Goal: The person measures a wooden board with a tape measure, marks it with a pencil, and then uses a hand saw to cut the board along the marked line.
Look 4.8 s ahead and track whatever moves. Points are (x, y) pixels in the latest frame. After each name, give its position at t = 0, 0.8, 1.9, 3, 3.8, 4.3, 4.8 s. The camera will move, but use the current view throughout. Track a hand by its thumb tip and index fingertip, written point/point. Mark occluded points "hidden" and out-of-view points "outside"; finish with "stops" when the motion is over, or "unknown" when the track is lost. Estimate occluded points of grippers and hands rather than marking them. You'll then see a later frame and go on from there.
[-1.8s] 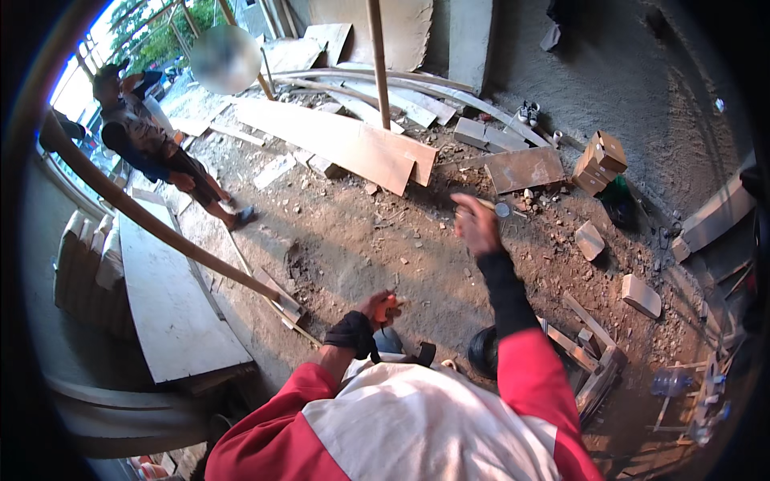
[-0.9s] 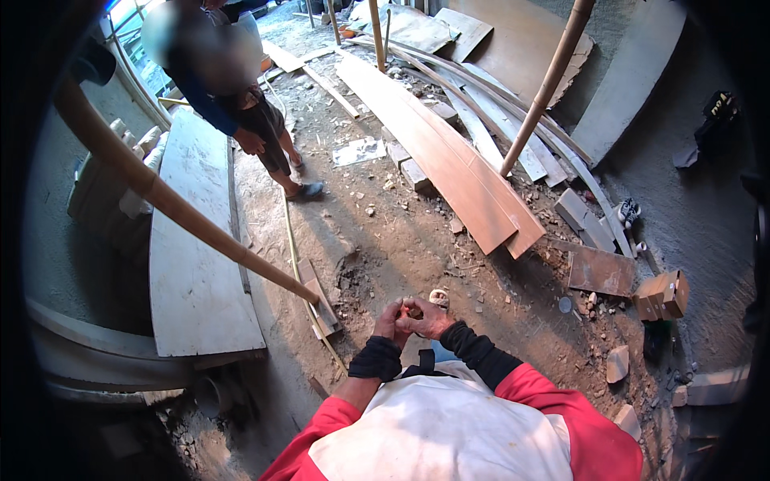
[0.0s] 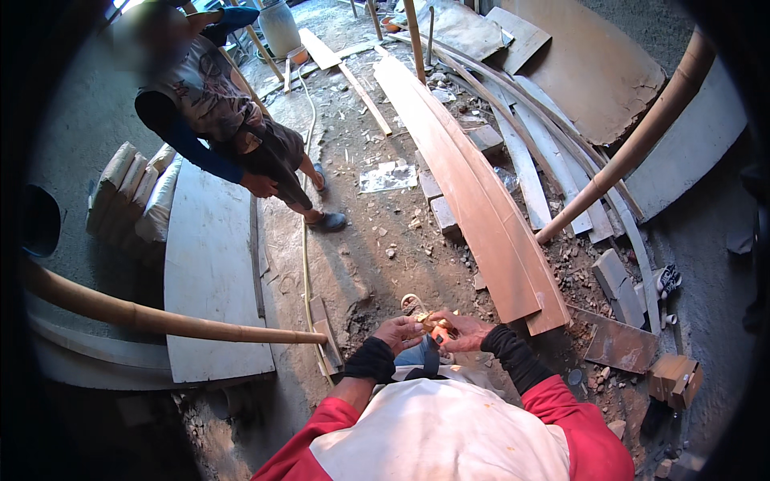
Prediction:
orange tape measure: (438, 328) (491, 241) (429, 117) (428, 88) (379, 68) stops
left hand: (417, 321)/(416, 320) (354, 207)/(358, 214) (318, 173)/(319, 176) (327, 110)/(328, 112) (344, 84)/(344, 85) (341, 86)/(344, 87) (340, 88)/(342, 90)
right hand: (444, 350)/(435, 319) (494, 252)/(489, 251) (419, 118)/(426, 119) (420, 87)/(427, 90) (374, 65)/(383, 70) stops

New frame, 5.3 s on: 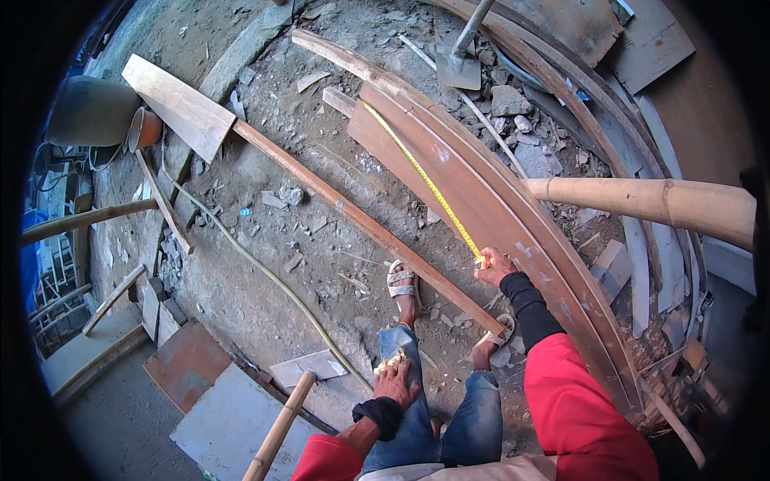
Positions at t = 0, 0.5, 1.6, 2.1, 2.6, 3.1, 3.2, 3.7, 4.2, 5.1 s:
orange tape measure: (484, 262) (551, 311) (589, 337) (590, 339) (588, 340) (587, 341) (587, 341) (586, 340) (583, 334) (581, 334)
dark green pencil: hidden hidden hidden hidden hidden (590, 368) (590, 358) (575, 358) (575, 325) (526, 334)
left hand: (416, 384)/(407, 361) (442, 386)/(433, 366) (557, 335)/(564, 329) (582, 333)/(590, 330) (588, 330)/(592, 328) (588, 331)/(591, 330) (588, 332)/(591, 330) (589, 328)/(590, 327) stops
right hand: (476, 275)/(484, 253) (547, 321)/(552, 300) (586, 342)/(593, 331) (585, 342)/(595, 334) (585, 347)/(597, 342) (589, 362)/(591, 358) (588, 358)/(588, 355) (577, 360)/(576, 359) (567, 334)/(575, 329) (520, 339)/(525, 332)

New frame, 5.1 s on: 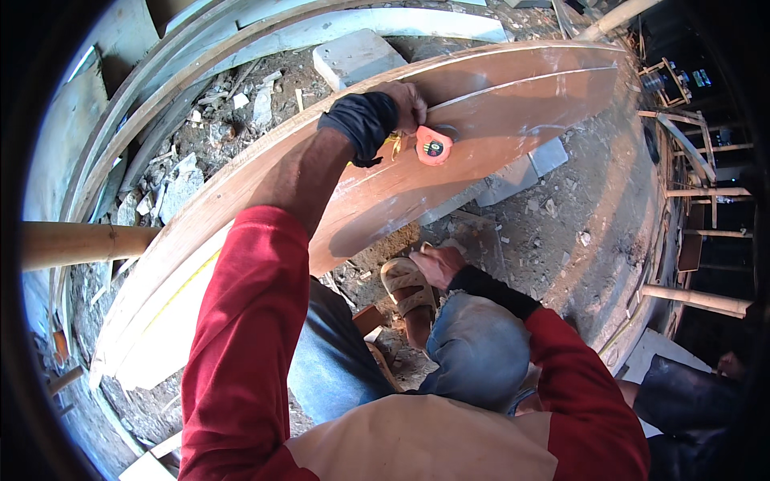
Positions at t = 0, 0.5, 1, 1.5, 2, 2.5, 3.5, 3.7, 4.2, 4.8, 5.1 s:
orange tape measure: (433, 147) (449, 135) (418, 148) (402, 171) (387, 193) (323, 247) (310, 320) (309, 319) (316, 320) (362, 361) (380, 449)
dark green pencil: (417, 251) (510, 143) (471, 148) (423, 157) (366, 170) (303, 216) (371, 163) (379, 187) (380, 175) (389, 178) (502, 256)
left hand: (410, 133)/(418, 126) (418, 121)/(414, 112) (391, 143)/(390, 141) (321, 223)/(330, 224) (298, 262)/(295, 256) (275, 259)/(288, 239) (288, 288)/(316, 279) (287, 286)/(317, 278) (293, 286)/(319, 278) (341, 323)/(367, 318) (358, 420)/(374, 401)
right hand: (423, 265)/(413, 253) (504, 176)/(499, 157) (422, 179)/(417, 115) (415, 194)/(404, 160) (392, 221)/(379, 197) (327, 276)/(316, 233) (404, 192)/(378, 162) (409, 204)/(382, 178) (410, 198)/(388, 171) (438, 205)/(403, 173) (519, 276)/(505, 259)

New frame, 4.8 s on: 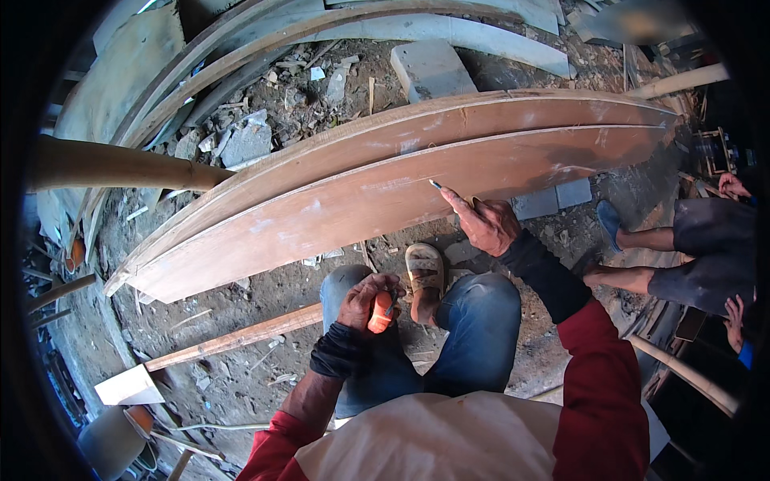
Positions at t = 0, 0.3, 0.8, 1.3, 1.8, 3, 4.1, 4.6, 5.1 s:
orange tape measure: (381, 311) (378, 377) outside (628, 456) (666, 458) (689, 435) (716, 390) (719, 355) (722, 302)
dark green pencil: (437, 186) (504, 264) (568, 375) (598, 450) hidden hidden hidden hidden hidden
left hand: (374, 279)/(393, 281) (372, 348)/(385, 340) outside/(440, 468) (650, 443)/(642, 431) (671, 444)/(664, 444) (701, 416)/(696, 414) (729, 363)/(728, 359) (737, 334)/(737, 330) (723, 333)/(723, 329)
right hand: (466, 214)/(448, 187) (513, 284)/(506, 267) (515, 462)/(511, 460) (598, 450)/(590, 450) (675, 466)/(677, 454) (692, 435)/(689, 430) (716, 394)/(717, 386) (722, 354)/(718, 353) (722, 301)/(722, 301)

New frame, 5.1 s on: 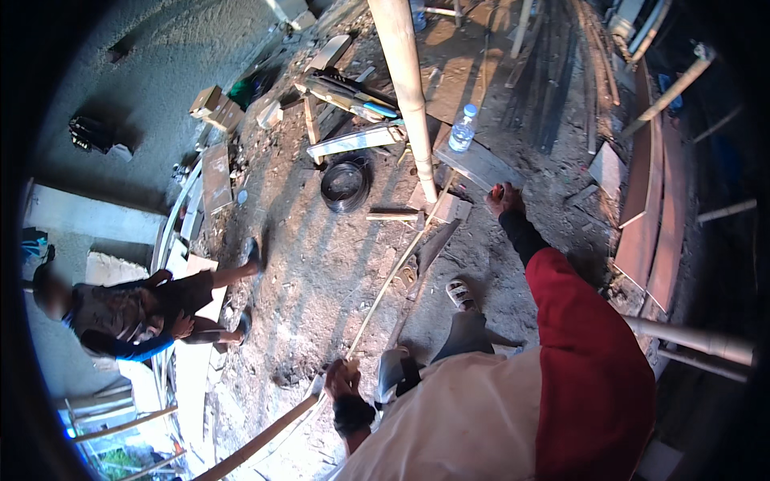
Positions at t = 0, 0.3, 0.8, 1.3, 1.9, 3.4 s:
orange tape measure: (497, 195) (484, 167) (486, 170) hidden hidden hidden
left hand: (343, 367)/(338, 360) (364, 386)/(360, 381) (377, 381)/(372, 376) (384, 387)/(379, 382) (386, 383)/(382, 377) (386, 441)/(359, 450)
right hand: (489, 195)/(502, 187) (476, 172)/(488, 158) (491, 166)/(495, 160) (477, 152)/(483, 148) (477, 163)/(481, 160) (391, 423)/(388, 421)

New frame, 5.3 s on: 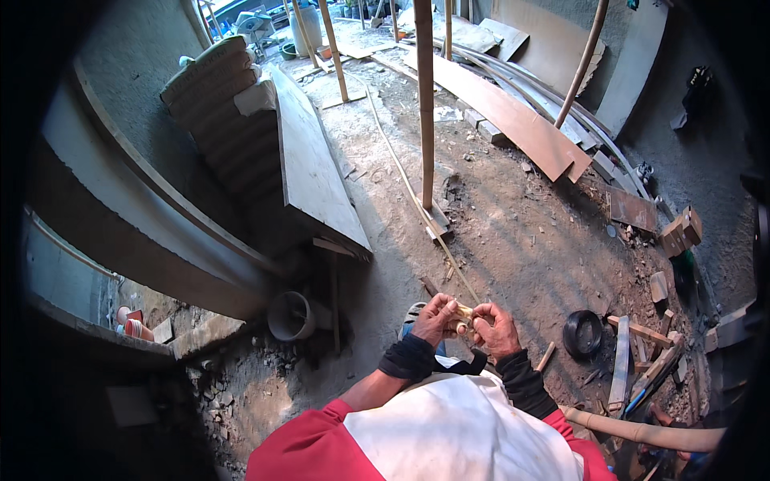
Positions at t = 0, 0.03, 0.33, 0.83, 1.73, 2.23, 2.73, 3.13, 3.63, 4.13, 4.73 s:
left hand: (453, 301)/(455, 304) (454, 302)/(456, 305) (470, 310)/(472, 300) (466, 320)/(472, 296) (457, 314)/(451, 286) (464, 314)/(463, 298) (472, 320)/(474, 303) (472, 319)/(473, 305) (476, 321)/(477, 307) (478, 311)/(480, 297) (458, 311)/(461, 302)
right hand: (476, 318)/(474, 314) (476, 319)/(475, 315) (479, 316)/(478, 312) (488, 326)/(485, 323) (466, 315)/(471, 311) (469, 320)/(472, 316) (472, 319)/(474, 321) (478, 323)/(481, 321) (483, 319)/(481, 315) (487, 316)/(483, 317) (492, 321)/(487, 322)

